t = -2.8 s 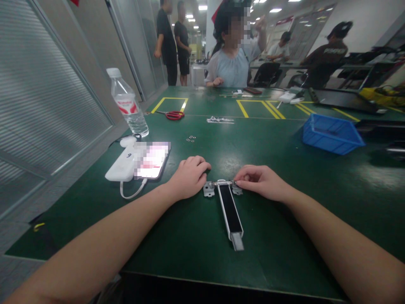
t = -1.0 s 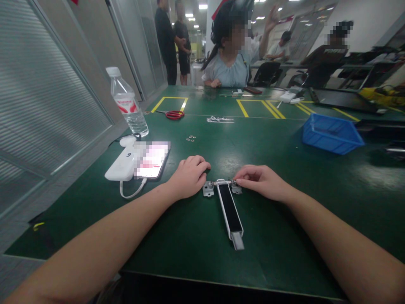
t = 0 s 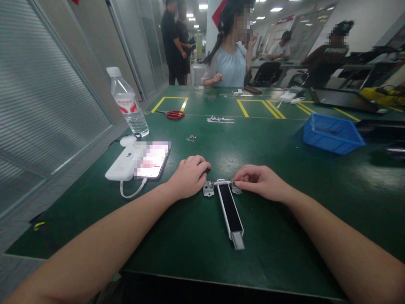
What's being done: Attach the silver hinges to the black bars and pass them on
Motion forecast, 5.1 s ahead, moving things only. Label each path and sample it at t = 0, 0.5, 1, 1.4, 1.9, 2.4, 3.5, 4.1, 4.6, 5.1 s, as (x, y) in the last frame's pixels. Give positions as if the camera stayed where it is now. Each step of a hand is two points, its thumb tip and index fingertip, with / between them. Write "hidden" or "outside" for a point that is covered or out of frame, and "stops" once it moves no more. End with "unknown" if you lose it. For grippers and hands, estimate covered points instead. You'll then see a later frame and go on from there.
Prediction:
left hand: (204, 174)/(210, 170) (204, 174)/(210, 171) (204, 174)/(210, 171) (210, 173)/(211, 173) (215, 186)/(216, 184) (216, 185)/(217, 184) (216, 186)/(217, 185) (216, 186)/(217, 185) (216, 186)/(217, 184) (213, 173)/(213, 178)
right hand: (234, 185)/(233, 183) (234, 185)/(233, 184) (233, 185)/(233, 183) (234, 185)/(233, 183) (233, 182)/(233, 184) (233, 177)/(233, 181) (233, 181)/(234, 184) (233, 185)/(234, 184) (233, 183)/(234, 185) (238, 167)/(237, 171)

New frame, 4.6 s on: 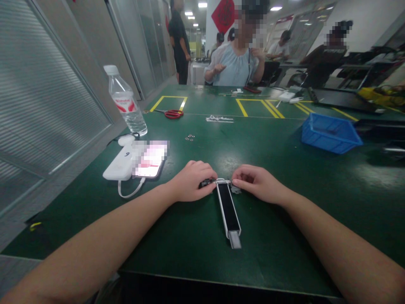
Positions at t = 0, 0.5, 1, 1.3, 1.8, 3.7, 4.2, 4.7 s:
black bar with white frame and silver hinges: (228, 206) (227, 207) (226, 205) (244, 180) (273, 155) outside outside outside
left hand: (215, 185)/(216, 184) (211, 172)/(212, 177) (209, 166)/(208, 172) (206, 161)/(207, 170) (207, 165)/(207, 170) (206, 172)/(208, 172) stops
right hand: (231, 182)/(233, 185) (236, 167)/(236, 170) (215, 209)/(225, 194) (237, 183)/(249, 174) (260, 163)/(279, 158) outside outside unknown

